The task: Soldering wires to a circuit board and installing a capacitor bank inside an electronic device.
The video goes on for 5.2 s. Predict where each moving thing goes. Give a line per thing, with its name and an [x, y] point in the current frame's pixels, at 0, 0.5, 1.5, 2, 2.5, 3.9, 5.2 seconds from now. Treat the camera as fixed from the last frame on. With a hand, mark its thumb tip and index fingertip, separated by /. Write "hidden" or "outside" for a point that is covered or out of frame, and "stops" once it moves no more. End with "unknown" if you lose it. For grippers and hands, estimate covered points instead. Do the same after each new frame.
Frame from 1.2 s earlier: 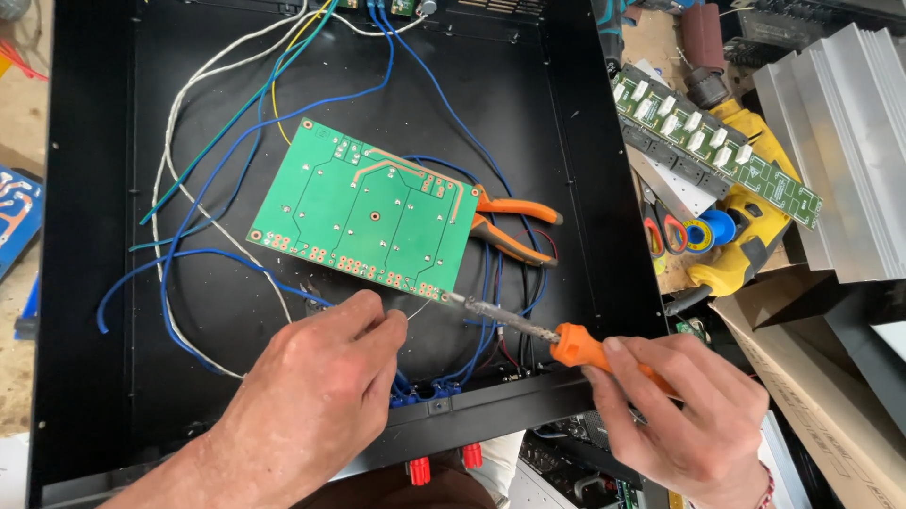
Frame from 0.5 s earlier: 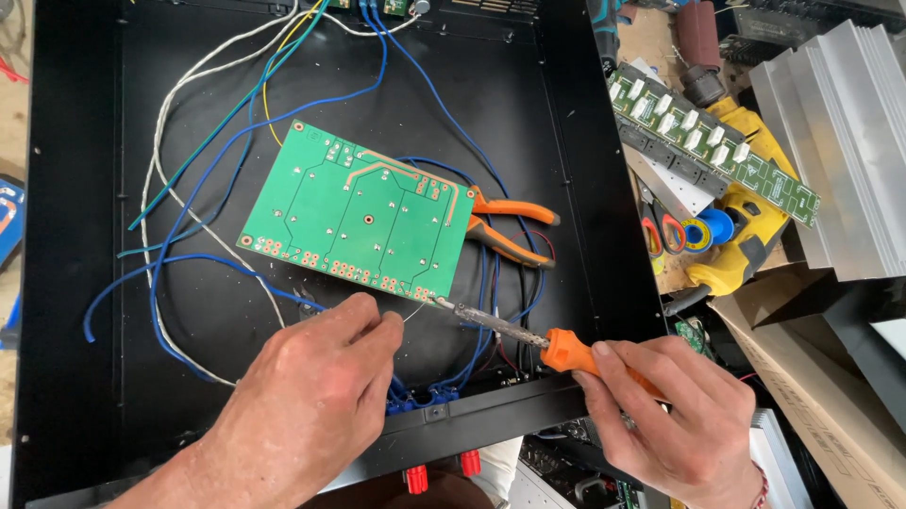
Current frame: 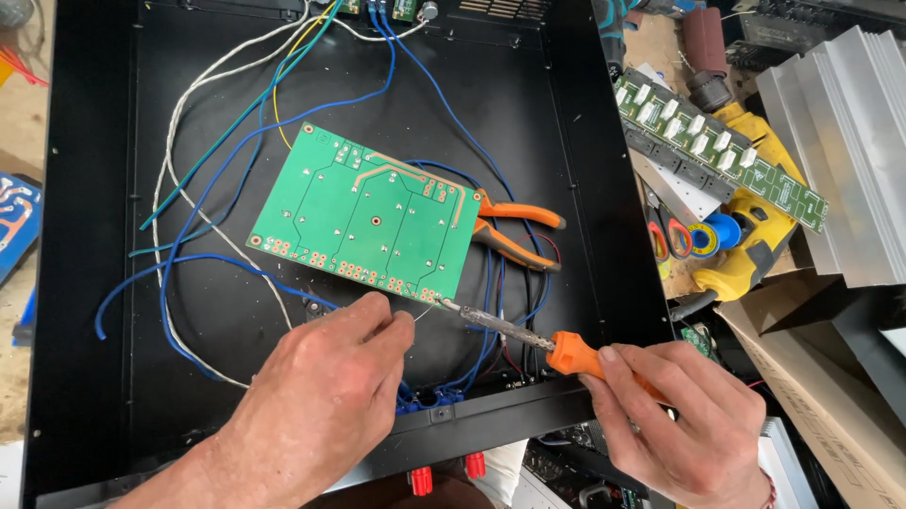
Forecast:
orange-handled soldering iron: [569, 353] [571, 353] [602, 345] outside outside outside outside
green circuit board with orange capacitors: [367, 218] [367, 218] [367, 218] [367, 218] [367, 218] [378, 214] [367, 160]
solder wire with blue spool: [420, 314] [423, 311] [420, 307] [347, 329] [266, 353] stops
right hand: [588, 370]/[602, 362] [589, 370]/[604, 366] [611, 357]/[628, 356] outside outside [758, 366]/[784, 351] [438, 271]/[443, 127]

